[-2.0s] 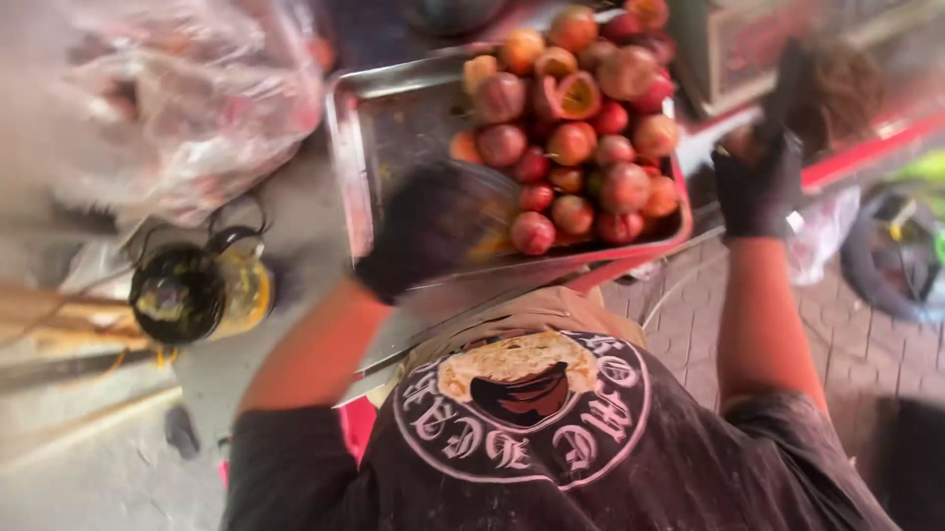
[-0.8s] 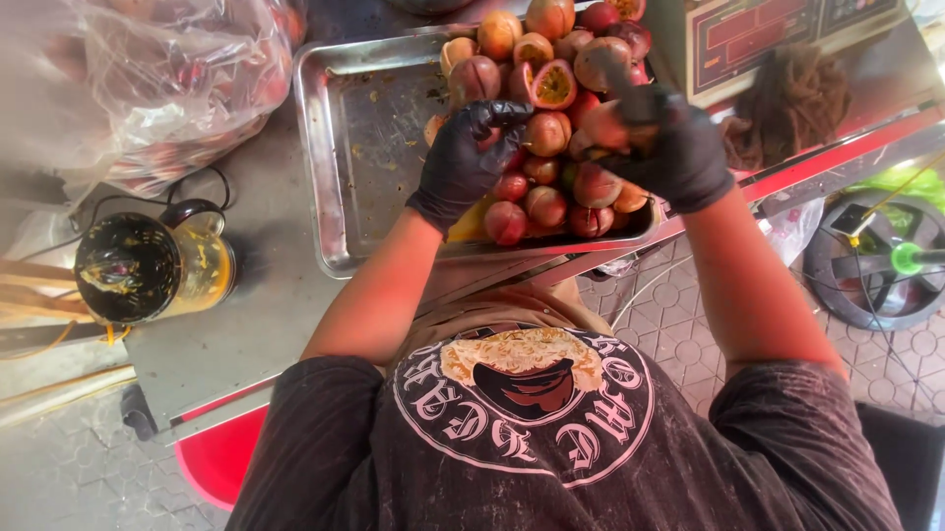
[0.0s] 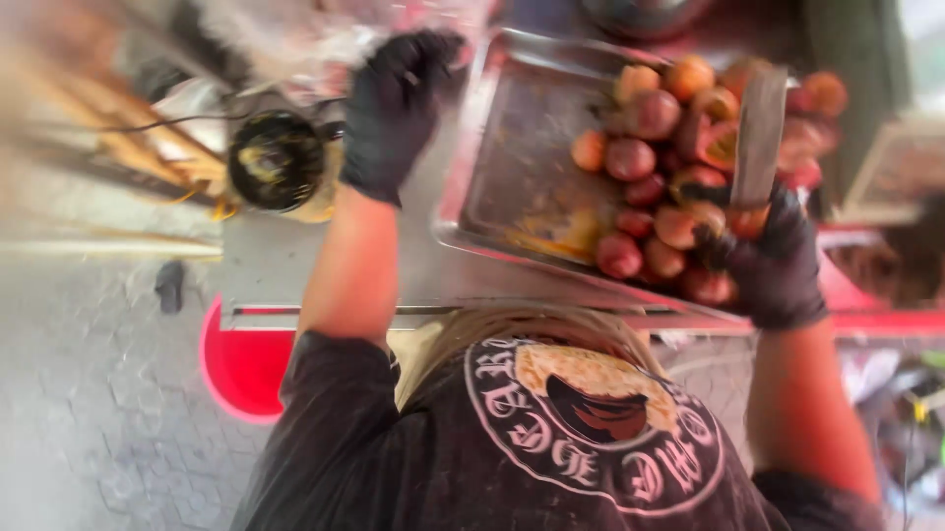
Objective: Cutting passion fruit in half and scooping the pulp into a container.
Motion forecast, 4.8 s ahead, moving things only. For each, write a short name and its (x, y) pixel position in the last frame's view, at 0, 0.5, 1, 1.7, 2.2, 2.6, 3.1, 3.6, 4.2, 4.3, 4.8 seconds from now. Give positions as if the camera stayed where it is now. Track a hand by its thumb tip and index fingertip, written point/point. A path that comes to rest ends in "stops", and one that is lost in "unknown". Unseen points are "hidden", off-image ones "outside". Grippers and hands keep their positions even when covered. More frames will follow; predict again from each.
knife with orange handle: (758, 155) (636, 210) (643, 213) (645, 215) (659, 228) (644, 239) (644, 229) (626, 196) (558, 148) (550, 152) (518, 132)
clear plastic bag of fruit: (340, 37) (364, 6) outside outside outside outside outside (355, 43) stops
left hand: (439, 60)/(438, 48) outside outside outside outside (384, 17)/outside (389, 14)/outside unknown
right hand: (696, 227)/(707, 190) (606, 266)/(600, 246) (609, 264)/(609, 244) (616, 273)/(616, 253) (635, 283)/(638, 263) (623, 291)/(623, 265) (626, 283)/(625, 260) (616, 249)/(610, 233) (567, 184)/(572, 179) (559, 186)/(568, 181) (524, 175)/(538, 164)

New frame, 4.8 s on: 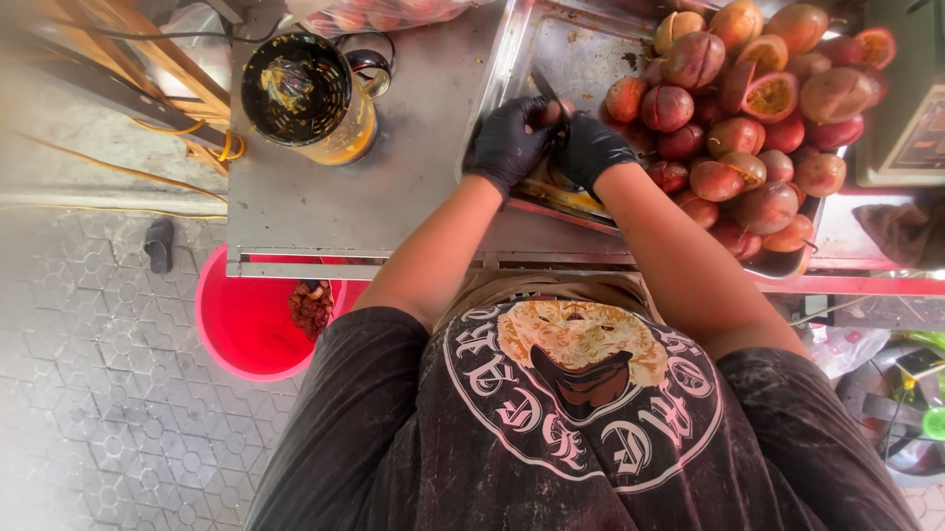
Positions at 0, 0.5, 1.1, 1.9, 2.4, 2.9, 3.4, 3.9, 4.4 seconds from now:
knife with orange handle: (552, 100) (585, 163) outside (594, 142) (566, 129) (569, 149) (643, 216) (774, 209) (645, 209)
clear plastic bag of fruit: (381, 15) (381, 15) (381, 15) (381, 15) (381, 15) (381, 15) (381, 15) (381, 15) outside
dusky purple passion fruit: (549, 115) (575, 126) (859, 147) (852, 230) stops
small red passion fruit: hidden hidden hidden (549, 131) (542, 119) (557, 121) (571, 130) (773, 180) (773, 180)
left hand: (559, 126)/(551, 108) (558, 128)/(553, 89) (778, 143)/(814, 91) (547, 146)/(537, 109) (556, 131)/(547, 112) (551, 127)/(545, 112) (568, 146)/(583, 108) (642, 115)/(672, 68) outside
right hand: (556, 149)/(571, 137) (591, 196)/(608, 201) (908, 238)/(890, 228) (598, 185)/(605, 186) (573, 170)/(585, 163) (570, 182)/(589, 174) (653, 255)/(662, 256) (749, 275)/(738, 262) (661, 268)/(641, 258)

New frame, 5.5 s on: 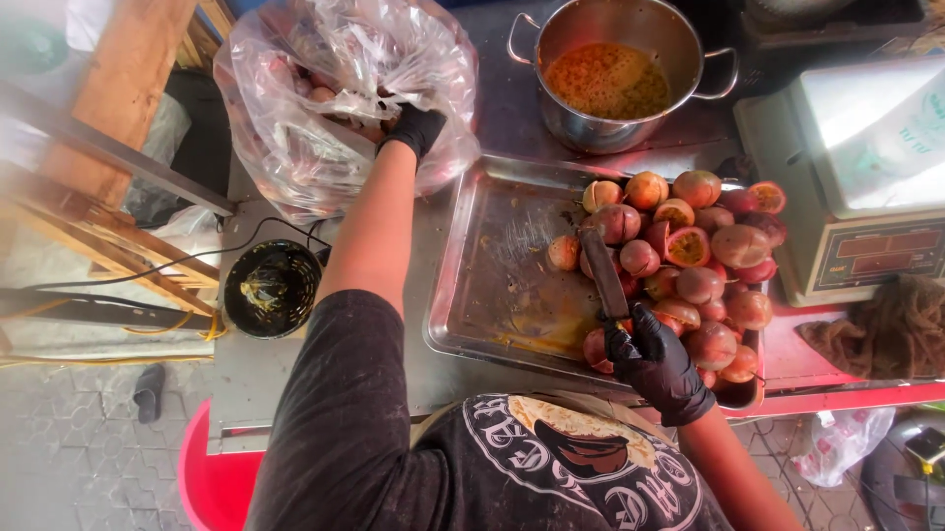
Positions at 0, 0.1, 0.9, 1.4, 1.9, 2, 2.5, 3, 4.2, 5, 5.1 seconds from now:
knife with orange handle: (607, 280) (603, 285) (586, 285) (558, 251) (530, 244) (529, 247) (503, 226) (535, 279) (527, 257) (526, 256) (519, 253)
clear plastic bag of fruit: (351, 103) (355, 105) (327, 208) stops
red passion fruit: hidden hidden (325, 142) (503, 251) (502, 240) (500, 243) (497, 241) (498, 238) (653, 218) stops
left hand: (433, 122)/(433, 116) (427, 121)/(432, 114) (338, 147)/(304, 128) (509, 263)/(505, 224) (510, 253)/(496, 225) (508, 250)/(497, 229) (505, 247)/(495, 236) (497, 241)/(490, 213) (497, 274)/(489, 241) (494, 266)/(486, 235) (492, 262)/(484, 235)
right hand: (614, 336)/(613, 326) (613, 336)/(608, 326) (590, 332)/(582, 322) (559, 290)/(557, 289) (539, 275)/(550, 270) (538, 277)/(550, 272) (513, 271)/(518, 258) (551, 313)/(566, 320) (537, 289)/(546, 288) (533, 286)/(542, 284) (529, 286)/(539, 284)

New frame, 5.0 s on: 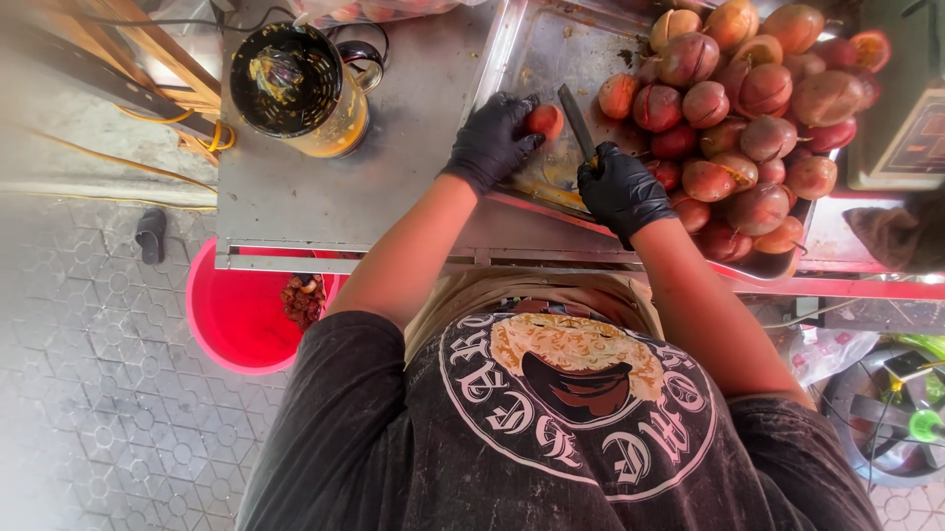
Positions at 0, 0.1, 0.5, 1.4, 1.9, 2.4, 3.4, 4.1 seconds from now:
knife with orange handle: (580, 130) (573, 125) (554, 116) (620, 178) (612, 191) (605, 193) (581, 173) (576, 178)
clear plastic bag of fruit: (384, 10) (384, 10) (384, 10) (384, 10) (384, 10) outside outside outside
orange-red passion fruit: (543, 122) (542, 116) (535, 121) (593, 48) (614, 41) stops
left hand: (538, 138)/(536, 97) (537, 132)/(534, 96) (540, 134)/(536, 105) (585, 64)/(577, 43) outside outside outside outside
right hand: (581, 168)/(591, 168) (577, 168)/(587, 167) (560, 156)/(573, 152) (629, 221)/(642, 220) (628, 256)/(630, 251) (617, 244)/(610, 237) (607, 218)/(590, 221) (598, 227)/(589, 219)

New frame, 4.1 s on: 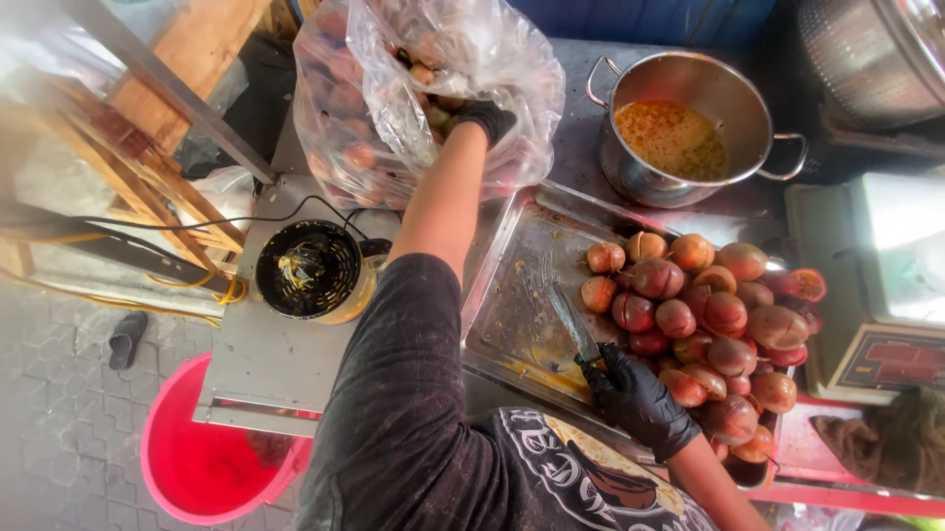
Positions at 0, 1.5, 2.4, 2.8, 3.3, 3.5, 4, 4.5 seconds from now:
knife with orange handle: (574, 327) (578, 260) (543, 228) (582, 308) (624, 347) (623, 336) (612, 338) (618, 285)
clear plastic bag of fruit: (425, 100) hidden hidden (466, 165) stops
pale orange passion fruit: hidden (549, 258) (545, 247) (556, 251) (594, 214) (610, 213) (634, 204) (635, 211)
pinkish red passion fruit: hidden hidden hidden hidden hidden hidden (574, 224) (557, 254)
left hand: (511, 113)/(507, 101) (552, 261)/(536, 239) (550, 254)/(540, 239) (546, 245)/(535, 227) (584, 196)/(578, 176) (584, 207)/(567, 184) (613, 194)/(597, 201) (558, 269)/(562, 230)
right hand: (595, 374)/(587, 365) (580, 294)/(593, 291) (546, 281)/(559, 272) (589, 339)/(604, 344) (634, 392)/(643, 383) (631, 384)/(638, 381) (627, 385)/(626, 371) (622, 332)/(629, 334)

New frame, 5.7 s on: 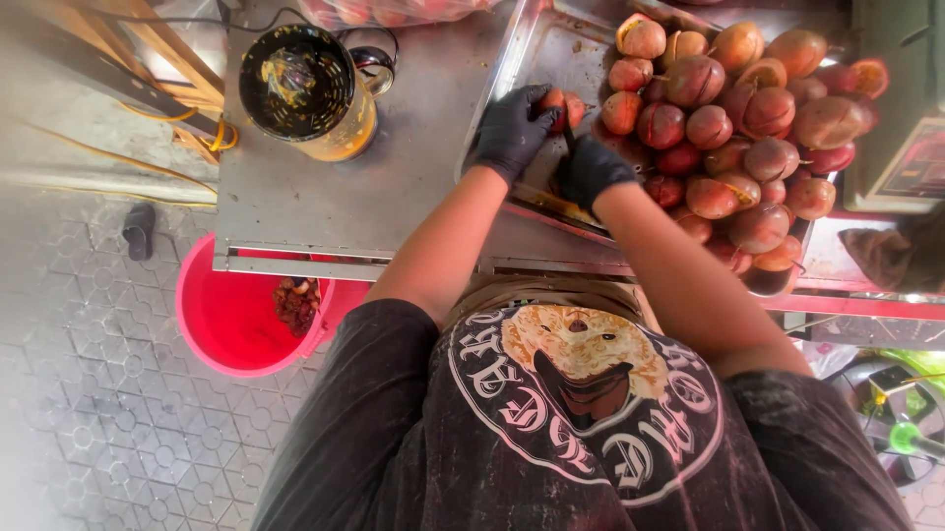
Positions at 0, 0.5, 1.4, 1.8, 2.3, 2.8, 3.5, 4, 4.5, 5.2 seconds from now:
knife with orange handle: (569, 133) (636, 190) (638, 217) (606, 209) (609, 212) (606, 230) (611, 223) (614, 219) (643, 174) (607, 131)
clear plastic bag of fruit: (396, 12) (396, 12) (396, 12) outside outside outside outside (414, 34) stops
pinkish red passion fruit: (563, 111) (596, 101) (751, 105) stops
pinkish brown passion fruit: hidden hidden hidden hidden hidden hidden hidden outside (568, 92) (574, 121)
left hand: (556, 113)/(546, 91) (583, 107)/(593, 64) outside outside outside outside outside outside (563, 128)/(552, 66) (571, 134)/(564, 94)
right hand: (556, 151)/(565, 153) (640, 239)/(649, 241) (646, 264)/(645, 257) (618, 265)/(617, 257) (623, 270)/(621, 260) (617, 281)/(613, 274) (618, 275)/(611, 267) (627, 277)/(620, 264) (643, 239)/(630, 230) (610, 169)/(620, 159)

